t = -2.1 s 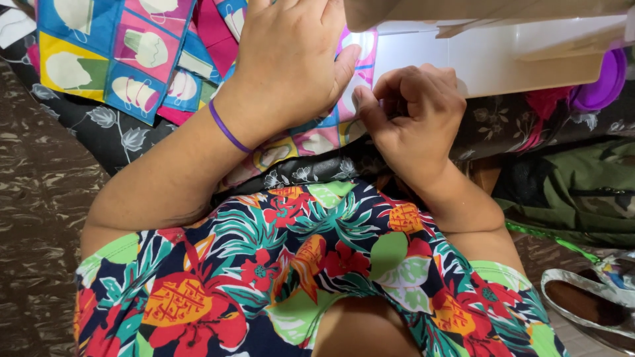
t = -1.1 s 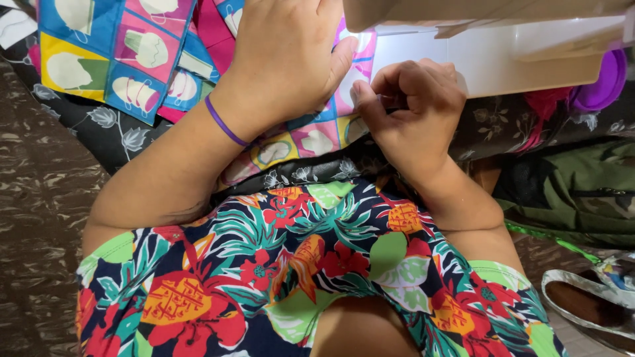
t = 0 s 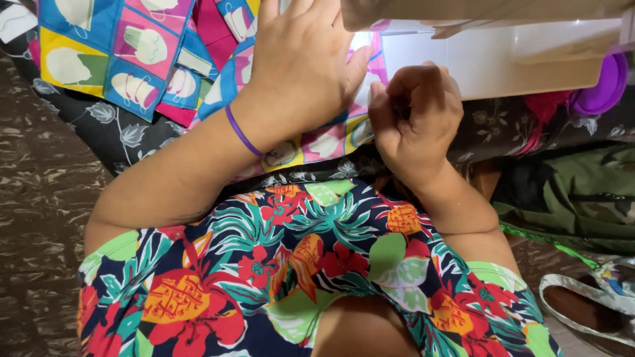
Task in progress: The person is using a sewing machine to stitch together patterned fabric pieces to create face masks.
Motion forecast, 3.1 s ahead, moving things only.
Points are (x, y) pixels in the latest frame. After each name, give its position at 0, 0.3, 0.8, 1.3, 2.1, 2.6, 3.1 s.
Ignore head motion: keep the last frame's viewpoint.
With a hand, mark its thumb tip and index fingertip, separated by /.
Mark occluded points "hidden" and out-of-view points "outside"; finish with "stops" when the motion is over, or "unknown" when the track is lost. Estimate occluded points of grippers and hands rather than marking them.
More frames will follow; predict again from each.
left hand: (372, 51)/(341, 35) (375, 46)/(344, 30) (368, 50)/(339, 25) (368, 49)/(338, 25) (372, 42)/(333, 23) (375, 53)/(345, 31) (365, 57)/(337, 32)
right hand: (379, 83)/(397, 96) (377, 80)/(394, 96) (378, 77)/(391, 92) (376, 80)/(388, 105) (381, 63)/(407, 73) stops

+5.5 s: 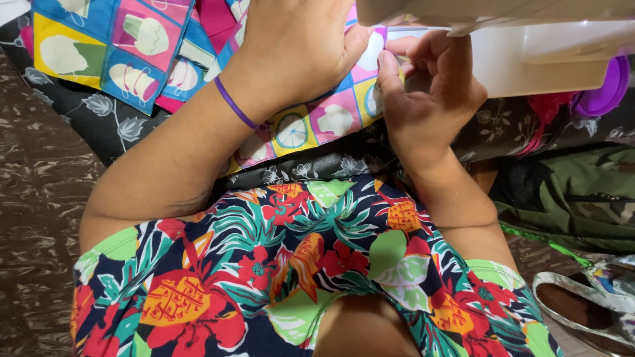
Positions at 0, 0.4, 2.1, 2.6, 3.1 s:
colorful mask-print fabric piece: (301, 91) (301, 88) (296, 76) (294, 73) (289, 66)

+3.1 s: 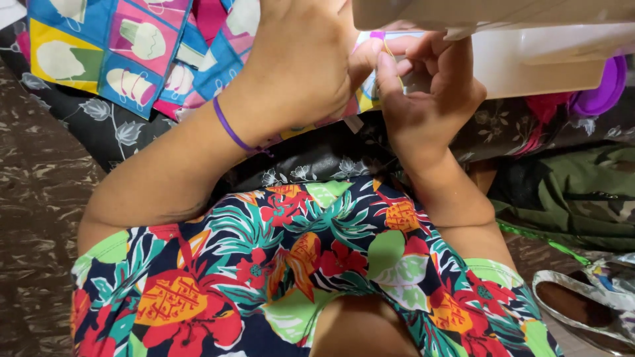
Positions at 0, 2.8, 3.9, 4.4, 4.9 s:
colorful mask-print fabric piece: (286, 69) (277, 54) (274, 50) stops

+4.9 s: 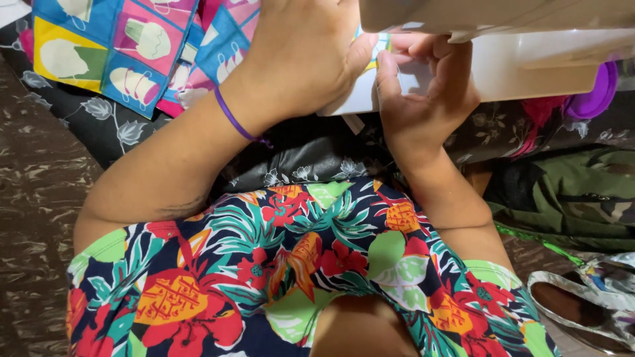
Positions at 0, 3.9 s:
colorful mask-print fabric piece: (276, 47) (265, 40)
right hand: (391, 47)/(411, 53) (398, 37)/(419, 68)

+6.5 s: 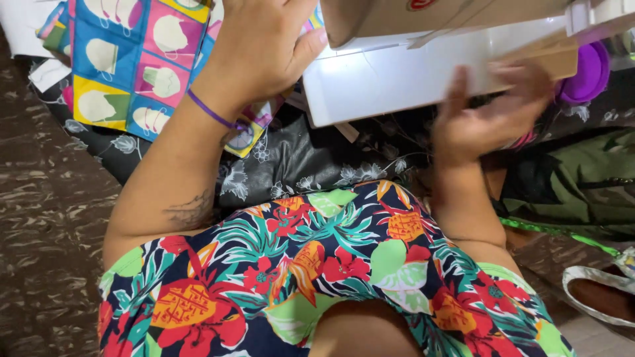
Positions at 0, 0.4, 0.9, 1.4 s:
colorful mask-print fabric piece: hidden (269, 61) (270, 82) (271, 70)
right hand: (471, 68)/(504, 76) (540, 60)/(543, 60) (522, 71)/(584, 44) (524, 77)/(568, 58)

